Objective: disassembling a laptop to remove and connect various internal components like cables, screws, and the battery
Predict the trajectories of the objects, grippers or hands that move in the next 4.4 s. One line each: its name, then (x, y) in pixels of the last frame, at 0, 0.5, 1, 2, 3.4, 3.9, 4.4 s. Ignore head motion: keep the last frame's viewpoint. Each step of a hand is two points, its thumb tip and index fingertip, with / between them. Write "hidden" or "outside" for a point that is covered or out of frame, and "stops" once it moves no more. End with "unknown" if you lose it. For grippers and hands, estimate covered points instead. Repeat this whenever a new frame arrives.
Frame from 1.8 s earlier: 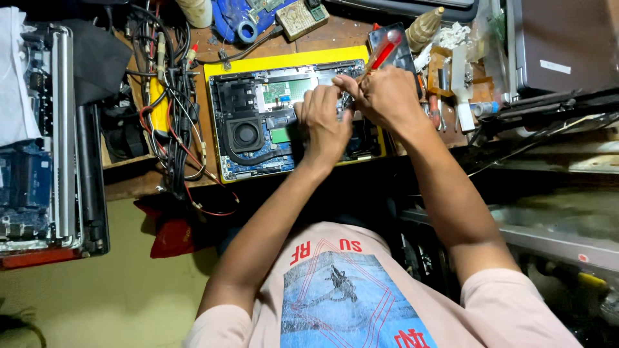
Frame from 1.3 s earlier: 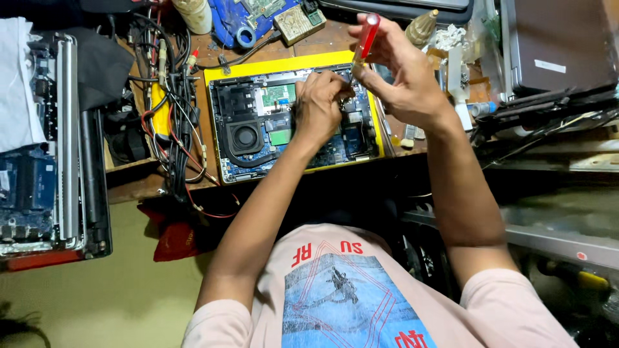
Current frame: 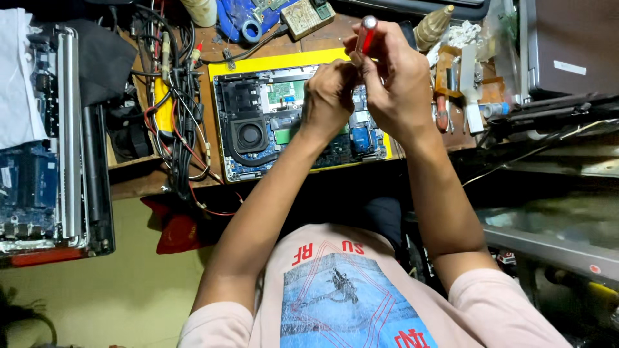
red-handled screwdriver: (362, 50) (378, 51) (295, 42) (280, 81) (329, 121) (404, 142) (419, 79)
left hand: (356, 71)/(361, 78) (356, 72)/(369, 82) (306, 62)/(317, 62) (289, 99)/(298, 111) (338, 140)/(338, 152) (364, 170)/(367, 159) (240, 140)/(212, 113)
right hand: (367, 52)/(361, 28) (360, 42)/(386, 43) (371, 80)/(369, 81) (359, 101)/(363, 92) (360, 171)/(357, 157) (391, 165)/(373, 162) (401, 109)/(383, 111)

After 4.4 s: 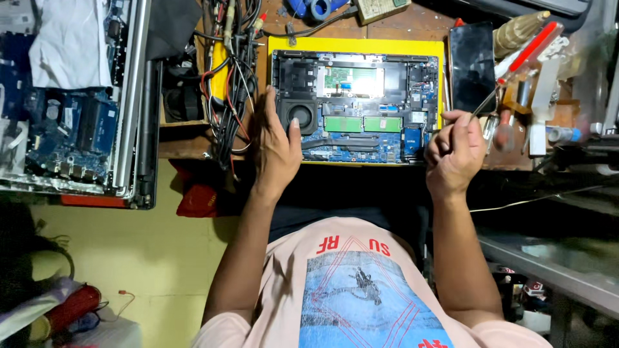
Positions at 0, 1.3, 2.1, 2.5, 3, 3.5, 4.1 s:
red-handled screwdriver: (498, 87) (493, 80) (391, 86) (391, 88) (389, 91) (390, 93) (394, 96)
left hand: (293, 121)/(271, 89) (281, 117)/(270, 89) (324, 114)/(323, 103) (323, 114)/(325, 109) (319, 114)/(321, 114) (300, 104)/(307, 111) (297, 103)/(306, 113)
right hand: (469, 116)/(447, 115) (445, 89)/(434, 89) (346, 93)/(348, 98) (339, 99)/(342, 103) (341, 99)/(341, 105) (355, 93)/(346, 100) (361, 93)/(353, 98)

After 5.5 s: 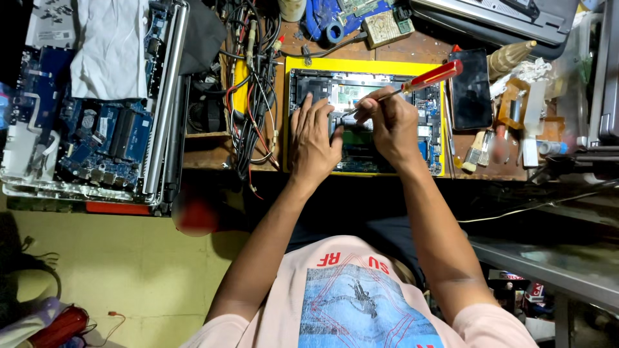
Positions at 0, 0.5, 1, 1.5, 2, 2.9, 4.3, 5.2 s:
red-handled screwdriver: (400, 91) (389, 91) (374, 90) (361, 81) (351, 83) (356, 88) (359, 83) (443, 106)
left hand: (340, 129)/(333, 110) (342, 129)/(332, 110) (341, 126)/(334, 111) (341, 127)/(332, 112) (341, 122)/(332, 107) (337, 124)/(333, 110) (320, 119)/(325, 114) (333, 137)/(334, 143)
right hand: (365, 98)/(362, 105) (355, 101)/(353, 107) (346, 103)/(346, 107) (334, 99)/(337, 97) (336, 99)/(345, 106) (340, 95)/(341, 91) (351, 73)/(390, 46) (444, 98)/(541, 94)

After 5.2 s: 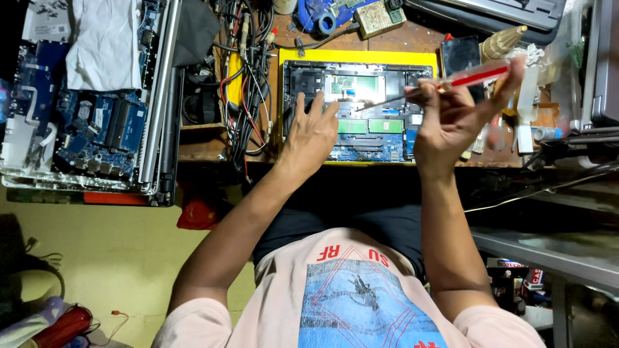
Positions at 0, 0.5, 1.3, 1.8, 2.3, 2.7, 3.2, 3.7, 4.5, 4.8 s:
red-handled screwdriver: (430, 89) (453, 109) (459, 122) (448, 125) (441, 124) (438, 116) (434, 115) (425, 117) (435, 116) (436, 116)
left hand: (326, 126)/(327, 133) (289, 109)/(296, 109) (298, 116)/(289, 104) (337, 136)/(306, 101) (345, 146)/(318, 106) (353, 149)/(325, 106) (335, 128)/(327, 103) (333, 135)/(325, 107) (320, 141)/(320, 113) (329, 139)/(327, 118)
right hand: (432, 82)/(524, 72) (451, 97)/(540, 92) (463, 111)/(540, 109) (453, 114)/(526, 109) (445, 114)/(510, 108) (444, 105)/(502, 97) (438, 104)/(492, 95) (430, 106)/(487, 92) (447, 107)/(492, 99) (447, 107)/(493, 98)

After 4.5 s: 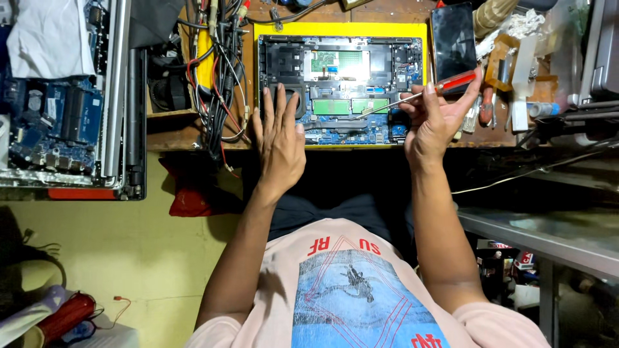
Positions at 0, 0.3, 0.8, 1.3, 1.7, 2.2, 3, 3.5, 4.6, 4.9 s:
red-handled screwdriver: (421, 95) (422, 95) (427, 98) (433, 125) (438, 130) (436, 136) (438, 135) (448, 107) (429, 106) (429, 106)
left hand: (297, 126)/(296, 95) (305, 124)/(303, 101) (366, 130)/(366, 114) (368, 145)/(364, 139) (374, 152)/(369, 140) (372, 150)/(371, 144) (369, 147)/(370, 147) (310, 98)/(316, 89) (304, 92)/(292, 72) (304, 92)/(292, 70)
right hand: (432, 85)/(482, 75) (433, 85)/(483, 74) (432, 93)/(492, 76) (394, 133)/(389, 124) (400, 135)/(396, 130) (393, 136)/(389, 134) (396, 141)/(389, 139) (449, 131)/(447, 120) (347, 119)/(361, 85) (311, 106)/(329, 72)

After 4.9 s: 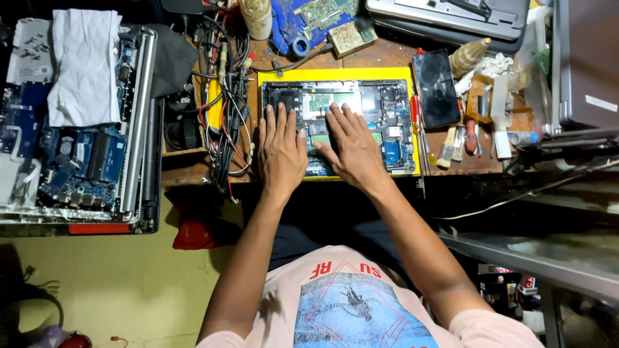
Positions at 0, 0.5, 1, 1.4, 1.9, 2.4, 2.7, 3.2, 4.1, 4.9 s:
black laptop battery: (462, 4) (462, 4) (462, 4) (462, 4) outside outside (424, 1) (343, 123) (325, 108) (323, 101)
left hand: (303, 130)/(293, 111) (302, 128)/(292, 110) (305, 130)/(293, 110) (309, 128)/(296, 109) (306, 125)/(295, 109) (374, 112)/(377, 100) (363, 88)/(360, 82) (306, 128)/(288, 124) (293, 123)/(273, 111) (290, 120)/(272, 108)
right hand: (310, 143)/(325, 112) (311, 138)/(326, 110) (320, 138)/(328, 108) (442, 30)/(433, 33) outside outside/(434, 5) (418, 7)/(420, 12) (351, 140)/(352, 140) (365, 118)/(370, 101) (356, 119)/(365, 105)

